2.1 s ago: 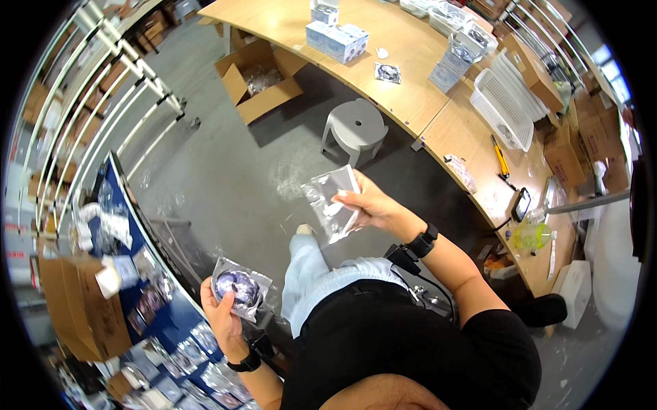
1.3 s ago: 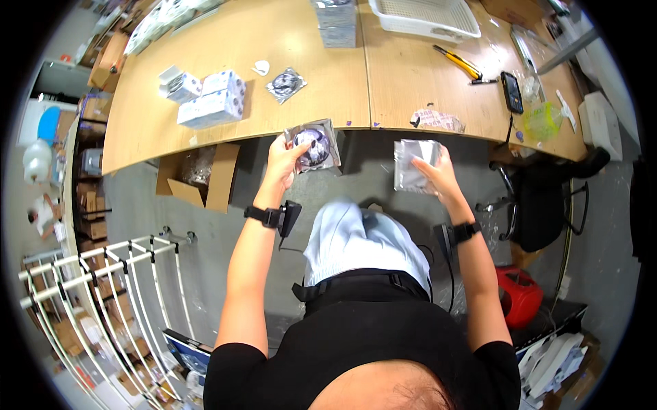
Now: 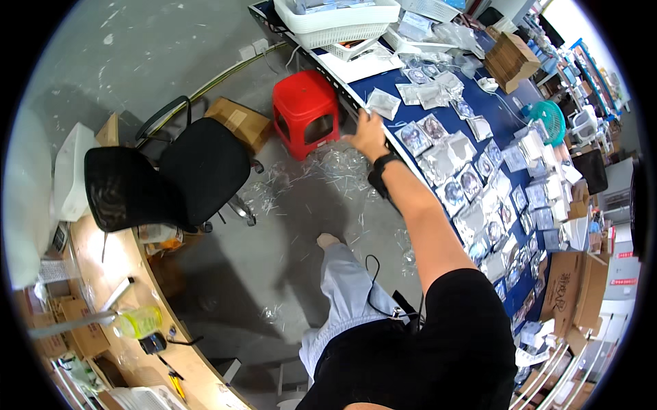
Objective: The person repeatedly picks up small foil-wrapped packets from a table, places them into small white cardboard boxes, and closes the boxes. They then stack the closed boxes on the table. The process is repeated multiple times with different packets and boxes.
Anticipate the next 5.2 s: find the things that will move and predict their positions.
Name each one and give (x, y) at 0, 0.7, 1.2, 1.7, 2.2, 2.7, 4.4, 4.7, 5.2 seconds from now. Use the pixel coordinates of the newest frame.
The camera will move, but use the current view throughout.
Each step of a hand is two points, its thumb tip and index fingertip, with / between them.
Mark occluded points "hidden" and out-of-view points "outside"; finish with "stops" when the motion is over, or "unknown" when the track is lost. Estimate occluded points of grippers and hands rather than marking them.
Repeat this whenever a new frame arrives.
round blue badge: hidden hidden (355, 84) (347, 118) (430, 182) (470, 215) (453, 193) (495, 194) hidden
silver foil pouch: (383, 102) (370, 99) (360, 97) (368, 127) (410, 209) (456, 227) (492, 208) (503, 215) hidden
left hand: (274, 384)/(265, 390) (232, 304)/(220, 298) (270, 184)/(269, 175) (339, 139)/(341, 141) (391, 218)/(383, 214) (436, 234)/(429, 237) (455, 220)/(449, 212) (489, 209)/(491, 209) (492, 347)/(493, 347)
right hand: (345, 138)/(362, 109) (360, 112)/(376, 102) (357, 91)/(355, 91) (364, 117)/(363, 97) (440, 172)/(436, 172) (473, 215)/(477, 217) (483, 225)/(490, 221) (487, 269)/(493, 265) (398, 402)/(401, 405)

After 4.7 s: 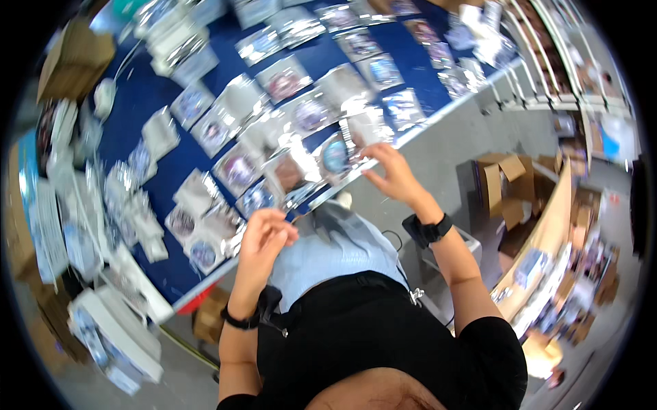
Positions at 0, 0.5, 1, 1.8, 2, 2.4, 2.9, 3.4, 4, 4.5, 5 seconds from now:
round purple badge: hidden (492, 297) (492, 297) (485, 294) (486, 295) (497, 306) (503, 325) (509, 323) (527, 307) (541, 292) (549, 300)
silver foil pouch: hidden (491, 297) (491, 297) (485, 292) (486, 292) (497, 300) (505, 308) (507, 305) (523, 292) (540, 279) (544, 280)
left hand: (287, 230)/(285, 214) (474, 205)/(475, 193) (528, 237)/(528, 236) (501, 279)/(499, 279) (499, 282)/(498, 283) (499, 298)/(498, 295) (509, 305)/(509, 303) (511, 304)/(514, 298) (525, 292)/(525, 288) (541, 280)/(541, 276) (548, 279)/(545, 278)
right hand: (368, 171)/(364, 158) (476, 259)/(481, 253) (469, 305)/(472, 306) (484, 294)/(485, 301) (486, 293)/(486, 299) (499, 306)/(496, 307) (504, 326)/(501, 326) (508, 328)/(508, 326) (526, 308)/(526, 309) (540, 296)/(539, 297) (549, 299)/(546, 309)

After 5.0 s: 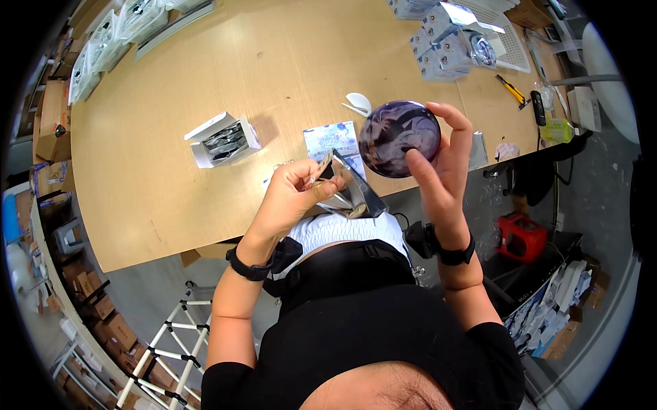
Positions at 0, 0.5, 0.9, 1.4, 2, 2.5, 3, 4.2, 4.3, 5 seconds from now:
round purple badge: (399, 138) (356, 169) (346, 180) hidden hidden hidden hidden hidden hidden hidden
silver foil pouch: (350, 188) (333, 190) (325, 202) (322, 198) (331, 186) (392, 200) (413, 180) (336, 170) (330, 173) hidden
white and blue box of foil packets: (225, 141) (225, 141) (225, 141) (225, 141) (225, 141) (229, 140) (296, 155) (331, 168) stops
left hand: (335, 189)/(333, 185) (320, 177)/(316, 189) (308, 182)/(322, 200) (305, 188)/(323, 194) (187, 172)/(166, 165) (225, 163)/(206, 138) (288, 188)/(262, 142) (296, 185)/(314, 163) (296, 186)/(316, 164) (315, 180)/(318, 164)
right hand: (406, 152)/(428, 104) (364, 178)/(352, 140) (343, 198)/(337, 158) (337, 192)/(342, 184) (343, 195)/(341, 187) (405, 199)/(406, 193) (433, 180)/(431, 173) (366, 178)/(356, 170) (351, 184)/(342, 176) (358, 175)/(352, 174)

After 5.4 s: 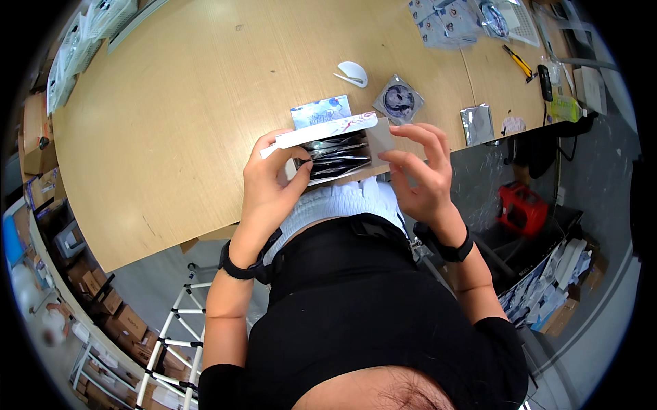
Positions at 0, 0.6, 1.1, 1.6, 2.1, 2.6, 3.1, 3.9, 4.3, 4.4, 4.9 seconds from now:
white and blue box of foil packets: (335, 154) (331, 154) (331, 151) (335, 152) (338, 156) (339, 157) (338, 159) (339, 169) stops
left hand: (306, 167)/(303, 156) (304, 172)/(302, 164) (304, 170)/(307, 149) (308, 175)/(306, 142) (298, 166)/(295, 128) (303, 158)/(305, 131) (299, 152)/(308, 131) (306, 155)/(318, 140) (294, 175)/(330, 162) (297, 181)/(328, 163) (317, 199)/(335, 167)
right hand: (400, 164)/(390, 156) (368, 168)/(370, 156) (367, 158)/(366, 149) (368, 159)/(377, 117) (382, 148)/(365, 115) (377, 153)/(353, 117) (371, 143)/(350, 121) (359, 154)/(355, 140) (371, 186)/(361, 151) (367, 183)/(361, 157) (370, 182)/(368, 173)

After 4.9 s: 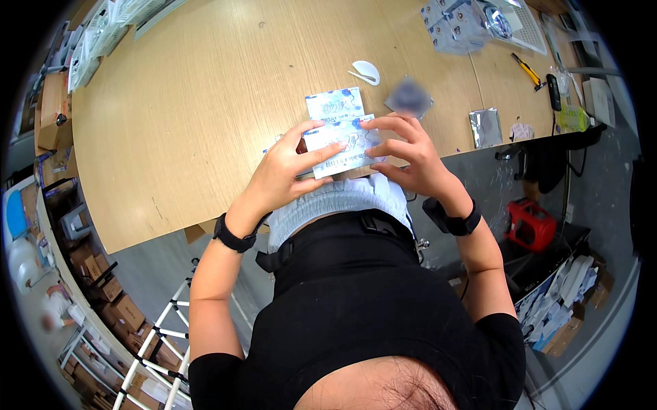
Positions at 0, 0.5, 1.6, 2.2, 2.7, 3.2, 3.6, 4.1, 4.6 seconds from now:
white and blue box of foil packets: (344, 147) (353, 144) (338, 141) (332, 145) (332, 148) (332, 91) (330, 97) (330, 101) (308, 87)
closed white and blue box: (303, 145) (303, 145) (303, 145) (303, 145) (303, 145) (262, 164) (334, 150) (348, 146) (324, 131)
closed white and blue box: hidden hidden hidden hidden hidden (338, 143) (336, 161) (335, 175) hidden
left hand: (326, 181)/(344, 147) (326, 179)/(348, 165) (325, 175)/(346, 164) (328, 180)/(339, 140) (286, 188)/(276, 131) (277, 187)/(276, 148) (331, 185)/(331, 134) (267, 117)/(290, 116) (278, 110)/(304, 113)
right hand: (378, 166)/(376, 154) (376, 165)/(380, 164) (354, 168)/(352, 168) (352, 168)/(349, 148) (358, 164)/(322, 140) (367, 121)/(328, 80) (388, 124)/(369, 74) (368, 100)/(352, 96) (340, 89)/(335, 85)

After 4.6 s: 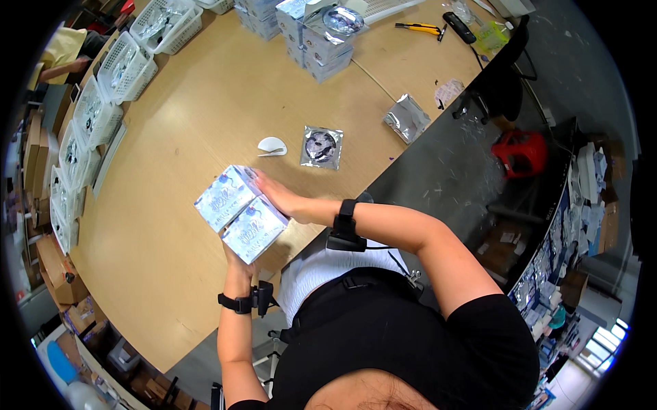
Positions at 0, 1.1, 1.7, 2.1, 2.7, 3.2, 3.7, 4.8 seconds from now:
bunch of silver foil pouches: (408, 118) (408, 118) (408, 118) (408, 118) (408, 118) (408, 118) (408, 118) (395, 125)
closed white and blue box: (255, 230) (240, 233) stops
empty white and blue box: hidden hidden (597, 152) (597, 152) (595, 148) (591, 105) (561, 156) (373, 217)
left hand: (223, 222)/(244, 211) (321, 203)/(319, 197) (438, 134)/(433, 130) (520, 95)/(520, 93) (538, 86)/(536, 84) (572, 123)/(568, 105) (565, 177)/(566, 174) (397, 237)/(377, 252)
right hand: (256, 179)/(256, 172) (436, 135)/(448, 116) (518, 199)/(522, 197) (563, 178)/(565, 177) (592, 144)/(600, 154) (586, 113)/(600, 118) (555, 171)/(572, 153) (410, 129)/(383, 107)

